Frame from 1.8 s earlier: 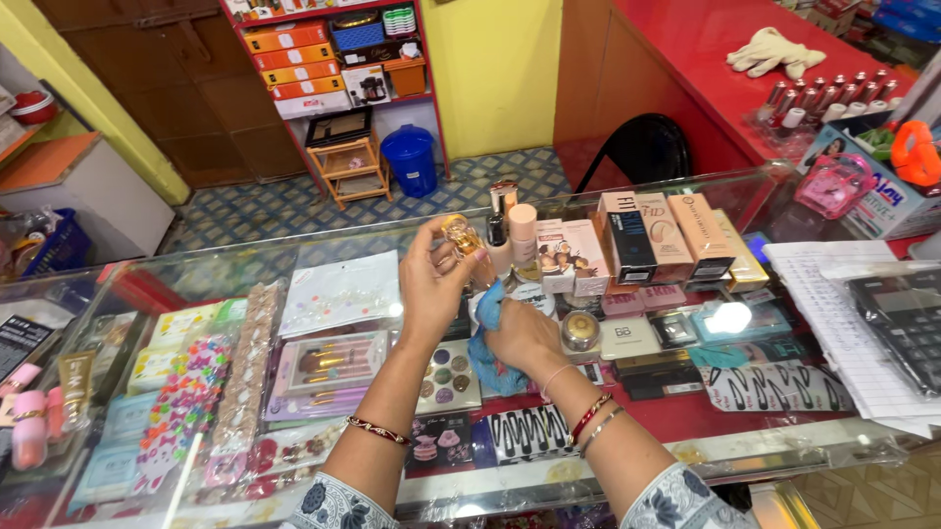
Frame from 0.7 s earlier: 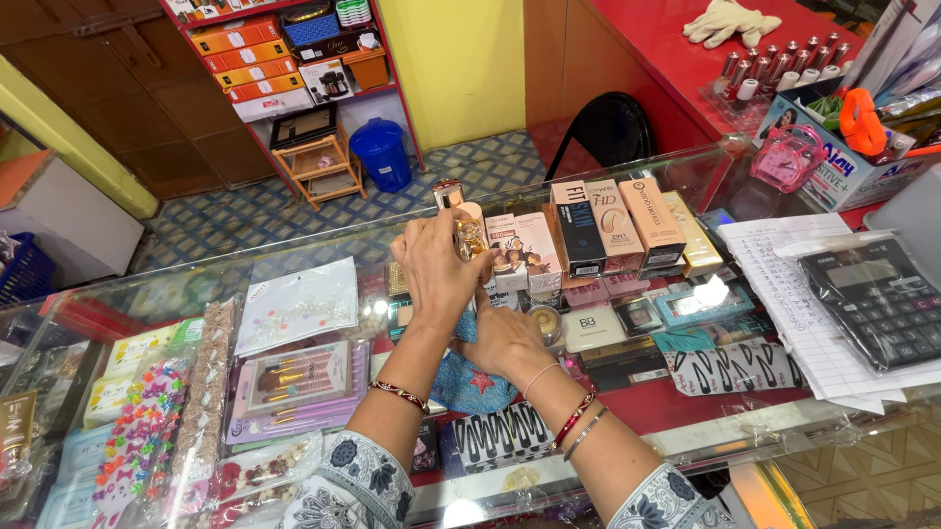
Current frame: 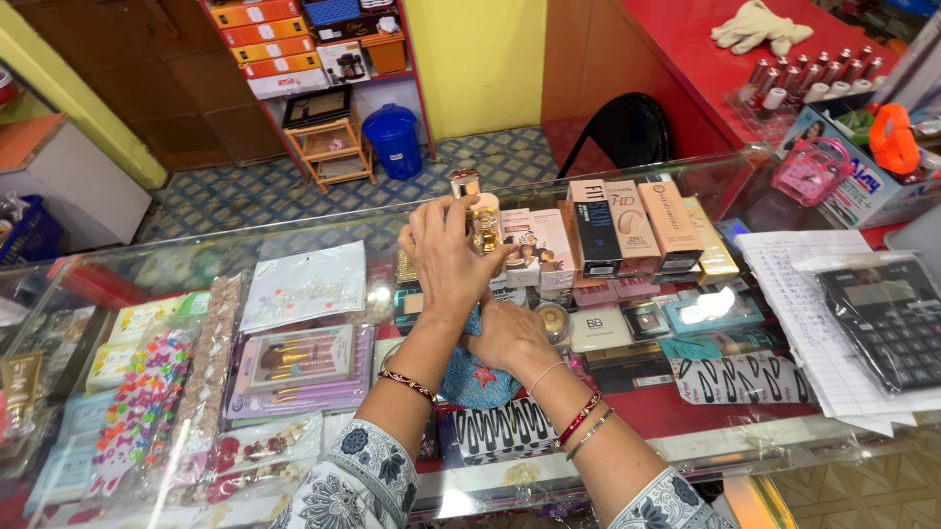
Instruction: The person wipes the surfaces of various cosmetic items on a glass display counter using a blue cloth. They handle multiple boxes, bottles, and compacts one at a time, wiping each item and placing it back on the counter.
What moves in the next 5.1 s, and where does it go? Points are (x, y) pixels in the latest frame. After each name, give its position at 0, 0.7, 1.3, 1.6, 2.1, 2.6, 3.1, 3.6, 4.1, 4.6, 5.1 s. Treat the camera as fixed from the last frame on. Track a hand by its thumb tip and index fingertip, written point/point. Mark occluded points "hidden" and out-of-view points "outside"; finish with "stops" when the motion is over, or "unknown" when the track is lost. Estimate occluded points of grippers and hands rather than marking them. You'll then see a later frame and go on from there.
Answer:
blue cleaning cloth: (476, 367) (287, 394) (149, 415) (163, 399) (235, 361) (345, 329) (333, 311) (351, 281) (343, 304) (353, 275) (344, 299)
gold cosmetic tube: (21, 389) (21, 389) (21, 389) (14, 362) (83, 350) (274, 306) (323, 291) (315, 308) (321, 297) (317, 315) (318, 296)
left hand: (509, 252)/(472, 200) (250, 283)/(218, 275) (83, 385)/(17, 372) (90, 390)/(47, 371) (142, 372)/(120, 348) (295, 333)/(266, 301) (336, 323)/(323, 313) (336, 317)/(316, 290) (339, 325)/(321, 310) (340, 332)/(318, 296) (335, 335)/(319, 314)
right hand: (457, 340)/(489, 300) (260, 370)/(283, 316) (160, 418)/(113, 360) (170, 391)/(134, 382) (232, 365)/(225, 341) (354, 316)/(343, 295) (324, 300)/(318, 287) (337, 273)/(335, 260) (330, 301)/(324, 287) (332, 280)/(336, 256) (330, 300)/(326, 281)

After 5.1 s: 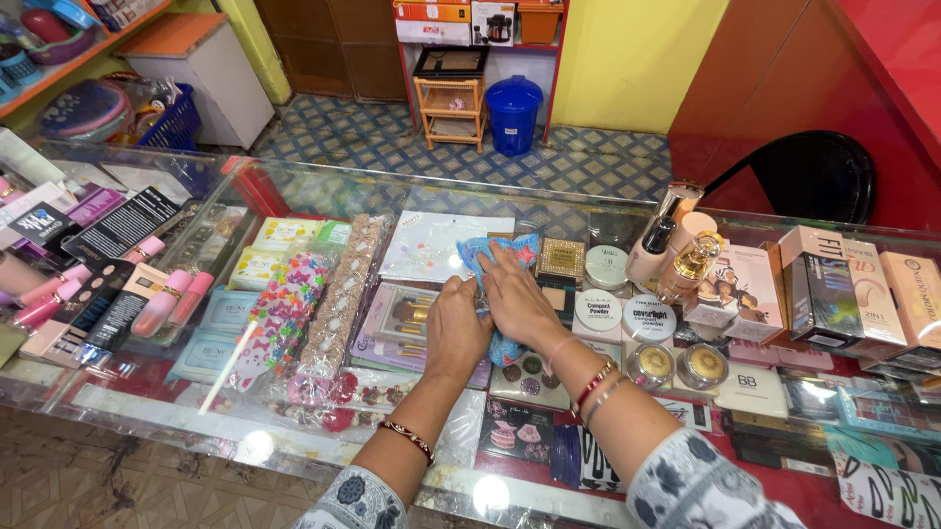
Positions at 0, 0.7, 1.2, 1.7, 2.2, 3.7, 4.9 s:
blue cleaning cloth: (497, 279) (488, 275) (504, 318) (524, 285) (469, 277) (474, 267) (480, 249)
gold cosmetic tube: (487, 273) (476, 255) (484, 267) (493, 279) (460, 265) hidden (450, 272)
left hand: (488, 316)/(477, 290) (469, 299)/(439, 237) (479, 305)/(472, 251) (489, 286)/(476, 274) (452, 279)/(452, 259) (453, 281)/(435, 254) (441, 274)/(419, 250)
right hand: (487, 277)/(480, 255) (481, 302)/(473, 283) (492, 298)/(488, 268) (561, 230)/(548, 248) (478, 266)/(482, 249) (463, 268)/(464, 244) (462, 249)/(468, 222)

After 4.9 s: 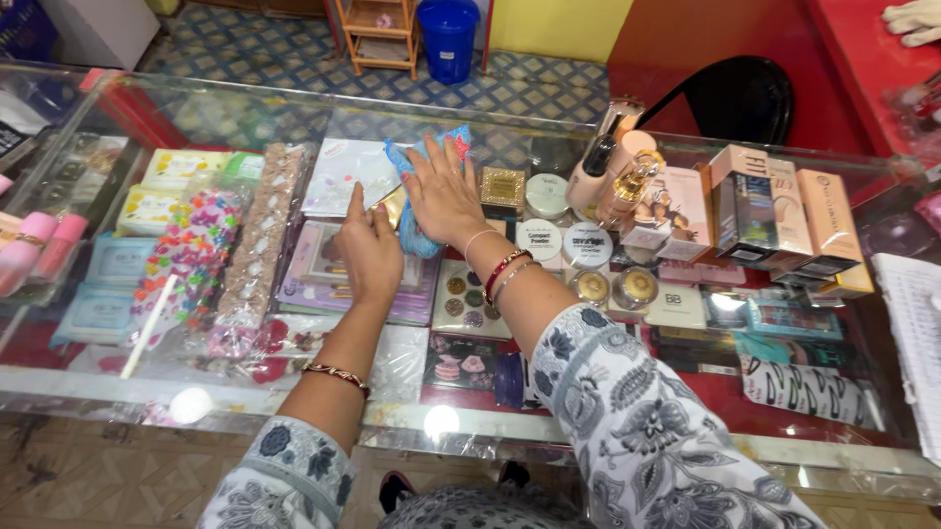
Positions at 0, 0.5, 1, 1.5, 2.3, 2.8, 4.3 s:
blue cleaning cloth: (423, 184) (426, 180) (407, 190) (418, 186) (403, 191) (418, 181) (454, 224)
left hand: (381, 209)/(355, 184) (381, 214)/(359, 187) (385, 212)/(360, 184) (386, 214)/(361, 185) (386, 209)/(380, 190) (384, 219)/(363, 193) (392, 214)/(381, 204)
right hand: (404, 183)/(409, 154) (409, 174)/(414, 153) (394, 208)/(392, 182) (411, 167)/(425, 164) (382, 210)/(383, 187) (399, 185)/(405, 151) (465, 211)/(460, 190)

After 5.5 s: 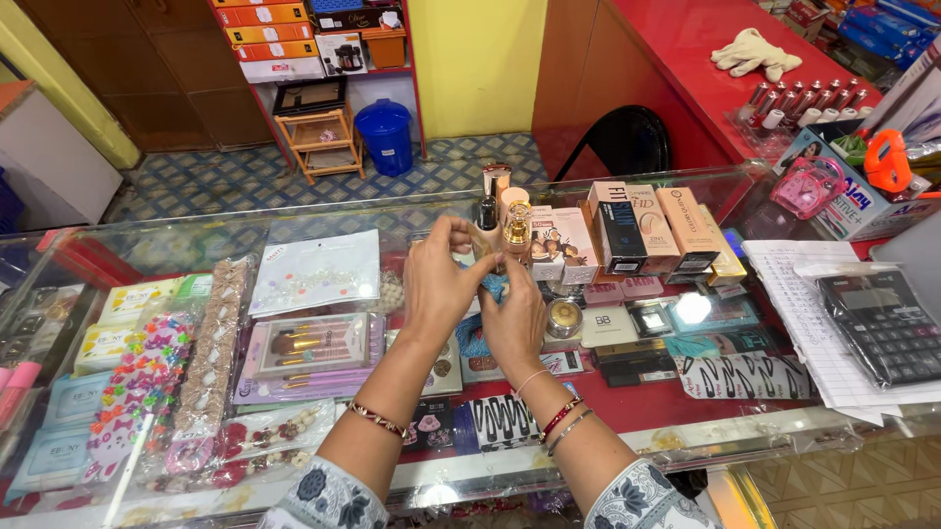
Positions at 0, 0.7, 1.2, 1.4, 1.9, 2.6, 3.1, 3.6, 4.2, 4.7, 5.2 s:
blue cleaning cloth: (476, 312) (451, 321) (450, 319) (449, 318) (451, 318) (449, 312) (331, 339) (185, 386) (128, 372) stops
gold cosmetic tube: (479, 244) (449, 192) (457, 192) (457, 195) (464, 197) (472, 210) stops
left hand: (497, 257)/(466, 233) (471, 201)/(445, 178) (475, 204)/(458, 175) (463, 211)/(457, 178) (470, 215)/(452, 186) (428, 242)/(412, 205) (291, 308)/(264, 280) (84, 401)/(15, 380) outside outside outside
right hand: (481, 287)/(500, 256) (432, 292)/(460, 228) (429, 288)/(461, 233) (429, 290)/(463, 235) (429, 287)/(461, 238) (432, 292)/(451, 236) (326, 296)/(335, 248) (188, 380)/(166, 328) (131, 382)/(116, 353) (126, 379)/(107, 350) (123, 379)/(107, 348)

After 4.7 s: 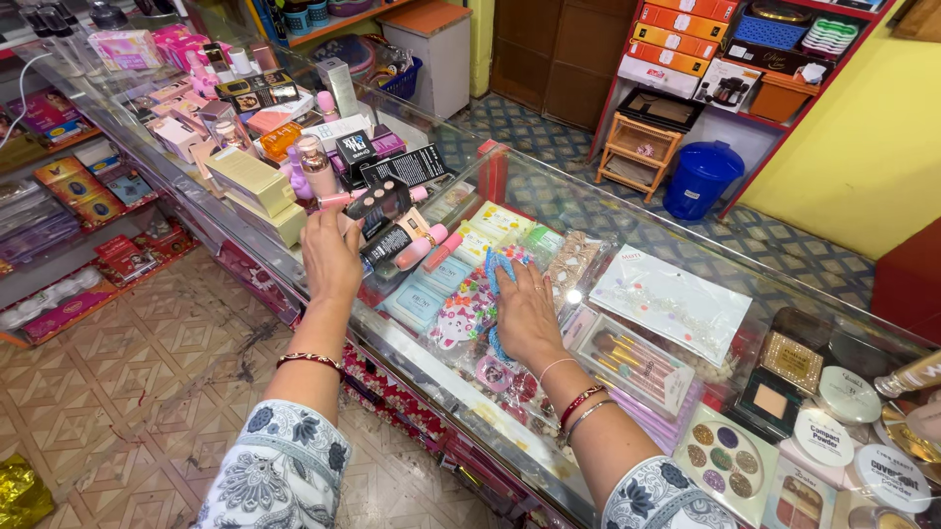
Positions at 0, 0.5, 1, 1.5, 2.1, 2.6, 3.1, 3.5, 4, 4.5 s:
blue cleaning cloth: (498, 294) (502, 293) (537, 296) (662, 341) (655, 344) (676, 306) (674, 317) (668, 307) (670, 326) (663, 314)
slim black and peach Fit Me box: (368, 209) (394, 204) (519, 217) (649, 288) (685, 306) (663, 320) (674, 316) (684, 311) (685, 308) (680, 290)
left hand: (357, 223)/(340, 204) (381, 217)/(360, 199) (510, 243)/(489, 223) (646, 309)/(623, 281) (631, 328)/(630, 321) (653, 353)/(650, 319) (657, 348)/(652, 318) (652, 342)/(651, 319) (646, 357)/(660, 319) (645, 314)/(645, 301)
right hand: (503, 299)/(502, 267) (503, 298)/(504, 266) (542, 299)/(543, 271) (668, 343)/(669, 311) (664, 346)/(664, 315) (671, 304)/(683, 276) (677, 308)/(682, 280) (671, 314)/(670, 289) (675, 302)/(679, 273) (659, 339)/(666, 301)

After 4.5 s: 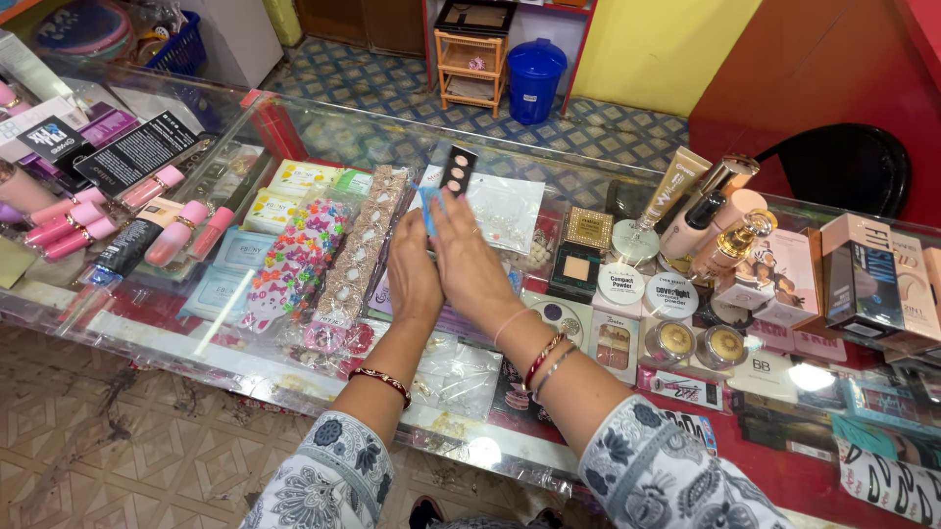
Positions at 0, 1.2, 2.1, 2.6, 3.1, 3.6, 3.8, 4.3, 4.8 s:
blue cleaning cloth: (432, 217) (423, 214) (426, 221) (422, 231) (420, 218) (429, 230) (438, 215) (443, 246) (446, 234)
slim black and peach Fit Me box: (451, 188) (425, 187) (426, 186) (428, 186) (425, 181) (430, 188) (425, 205) (439, 201) (445, 206)
left hand: (421, 222)/(425, 210) (419, 231)/(414, 216) (417, 231)/(413, 215) (416, 235)/(408, 218) (430, 232)/(412, 219) (429, 243)/(412, 229) (429, 248)/(411, 228) (444, 238)/(420, 209) (456, 254)/(426, 200)
right hand: (434, 242)/(434, 204) (410, 198)/(419, 166) (412, 207)/(416, 174) (411, 215)/(417, 185) (411, 214)/(418, 181) (417, 222)/(424, 191) (419, 201)/(432, 167) (433, 230)/(434, 194) (443, 219)/(445, 183)

